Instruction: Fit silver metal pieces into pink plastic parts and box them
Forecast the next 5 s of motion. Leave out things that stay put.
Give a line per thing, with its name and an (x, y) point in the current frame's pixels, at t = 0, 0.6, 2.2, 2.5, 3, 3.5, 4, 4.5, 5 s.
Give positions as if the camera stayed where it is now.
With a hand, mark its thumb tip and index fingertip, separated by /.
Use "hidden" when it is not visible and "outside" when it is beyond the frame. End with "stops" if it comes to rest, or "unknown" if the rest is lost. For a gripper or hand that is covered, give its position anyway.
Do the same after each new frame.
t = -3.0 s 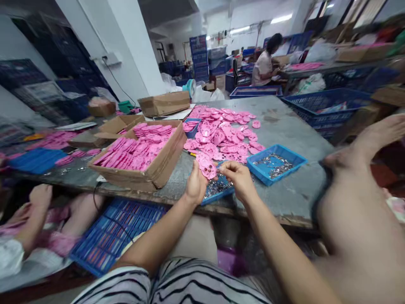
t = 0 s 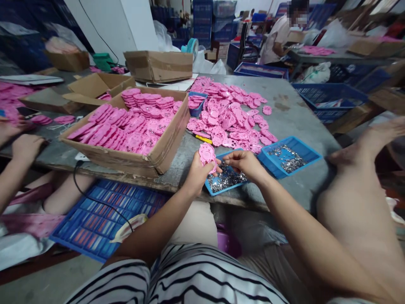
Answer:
pink plastic part: (208, 156) (220, 156) (229, 162) (228, 162) (205, 155) (216, 161) (222, 161) (229, 160) (238, 163)
small silver metal piece: (223, 160) (231, 164) (231, 167) (231, 164) hidden hidden hidden hidden hidden
small silver metal piece: hidden hidden hidden hidden hidden hidden hidden (272, 146) (257, 167)
left hand: (218, 162)/(210, 152) (228, 166)/(222, 152) (215, 145)/(231, 146) (214, 144)/(237, 149) (216, 160)/(209, 150) (225, 167)/(220, 158) (231, 167)/(225, 159) (243, 168)/(232, 158) (261, 169)/(241, 155)
right hand: (222, 162)/(224, 160) (231, 165)/(230, 159) (231, 166)/(235, 173) (230, 160)/(236, 161) (254, 144)/(251, 142) (276, 158)/(270, 154) (275, 156)/(272, 154) (271, 147)/(272, 152) (260, 167)/(257, 169)

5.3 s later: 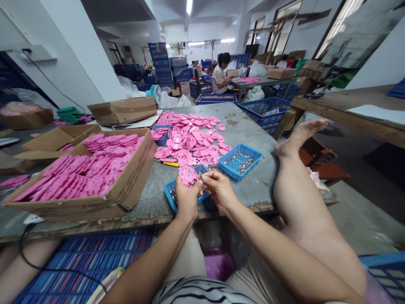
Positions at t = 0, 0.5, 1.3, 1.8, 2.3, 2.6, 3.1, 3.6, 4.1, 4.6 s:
pink plastic part: (189, 177) (191, 176) (200, 180) (203, 182) (203, 182) (202, 181) (182, 179) (161, 179) (166, 178) (175, 174)
small silver metal piece: (201, 177) (201, 180) (205, 180) (206, 183) (206, 183) hidden hidden hidden hidden hidden
left hand: (204, 178)/(191, 173) (203, 182)/(192, 172) (200, 181)/(197, 163) (203, 184)/(201, 165) (206, 185)/(205, 169) (210, 184)/(205, 171) (188, 181)/(184, 172) (148, 170)/(166, 170) (153, 170)/(172, 171) (185, 178)/(176, 172)
right hand: (200, 176)/(203, 179) (200, 180)/(205, 183) (205, 180)/(208, 185) (206, 182)/(209, 187) (206, 183)/(208, 185) (206, 176)/(209, 179) (201, 174)/(202, 176) (193, 186)/(191, 189) (192, 180)/(189, 182) (181, 178)/(189, 173)

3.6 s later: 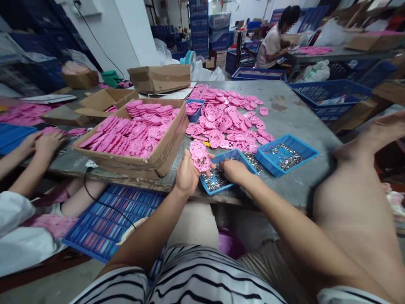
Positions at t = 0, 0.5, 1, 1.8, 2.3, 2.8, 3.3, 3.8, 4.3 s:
pink plastic part: (200, 156) (205, 157) (212, 155) (202, 155) (227, 171) (192, 158) (190, 159) (220, 168) (203, 171)
blue tray of silver metal pieces: (226, 171) (226, 171) (226, 171) (226, 171) (225, 171) (198, 158) (195, 161) (227, 184) (233, 181)
left hand: (190, 144)/(205, 148) (195, 145)/(210, 151) (223, 161)/(213, 152) (214, 159)/(205, 154) (221, 189)/(229, 166) (201, 171)/(195, 151) (180, 142)/(198, 152) (208, 153)/(228, 162) (194, 164)/(208, 168)
right hand: (224, 170)/(220, 173) (224, 164)/(221, 165) (222, 161)/(229, 157) (231, 158)/(229, 159) (254, 156)/(252, 157) (250, 169)/(249, 171) (220, 166)/(215, 161) (236, 175)/(232, 177) (228, 177)/(225, 177)

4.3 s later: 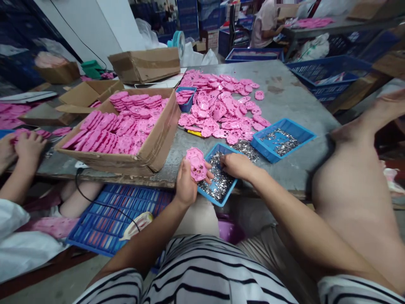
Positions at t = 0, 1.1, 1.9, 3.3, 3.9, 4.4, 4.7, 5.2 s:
pink plastic part: (197, 164) (208, 152) (211, 148) (213, 147) (206, 147) (200, 147) (202, 146) (212, 147)
left hand: (186, 157)/(202, 160) (222, 156)/(210, 150) (226, 154)/(212, 147) (199, 148)/(221, 138) (218, 155)/(208, 142) (210, 154)/(202, 142) (214, 153)/(204, 142) (225, 153)/(213, 145)
right hand: (224, 167)/(222, 167) (224, 156)/(223, 154) (223, 155)/(226, 151) (220, 151)/(224, 153) (225, 161)/(219, 161) (226, 158)/(222, 158) (221, 153)/(226, 154) (218, 154)/(228, 152)

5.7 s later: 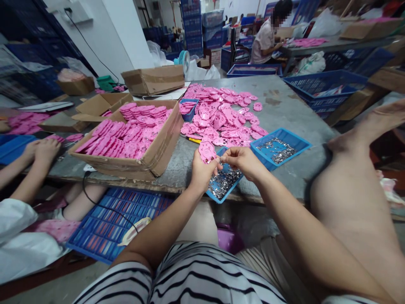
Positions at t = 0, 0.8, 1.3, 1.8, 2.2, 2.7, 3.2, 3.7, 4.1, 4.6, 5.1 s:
pink plastic part: (207, 152) (215, 157) (215, 158) (194, 160) (197, 166) (199, 167) (220, 180) (228, 170) (232, 170) (235, 167) (234, 168)
blue tray of silver metal pieces: (221, 176) (221, 176) (221, 176) (215, 175) (185, 167) stops
left hand: (221, 156)/(209, 151) (208, 146)/(217, 143) (211, 146)/(217, 146) (201, 162)/(195, 155) (206, 172)/(202, 161) (208, 172)/(203, 164) (228, 185)/(224, 176) (237, 175)/(231, 166) (240, 173)/(234, 165) (247, 172)/(237, 163) (251, 170)/(238, 165)
right hand: (215, 157)/(225, 161) (219, 159)/(222, 163) (222, 153)/(225, 152) (240, 162)/(237, 159) (214, 160)/(212, 154) (236, 160)/(235, 160) (251, 176)/(249, 175) (249, 168)/(248, 171) (245, 168)/(249, 164) (247, 168)/(251, 169) (247, 169)/(249, 171)

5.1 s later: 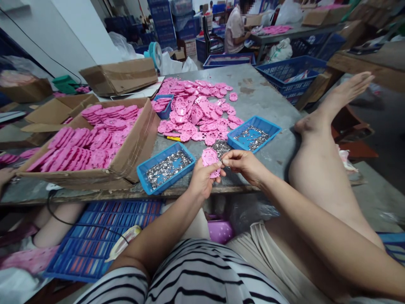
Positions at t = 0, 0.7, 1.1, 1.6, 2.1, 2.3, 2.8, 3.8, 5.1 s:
pink plastic part: (211, 161) (210, 157) (213, 157) (215, 160) (216, 160) (216, 159) (216, 159) (216, 159) (199, 149)
left hand: (226, 161)/(215, 158) (223, 160)/(212, 154) (216, 160)/(212, 145) (223, 170)/(213, 150) (225, 170)/(215, 150) (225, 170)/(214, 150) (227, 169)/(215, 150) (228, 169)/(216, 149) (200, 153)/(196, 134)

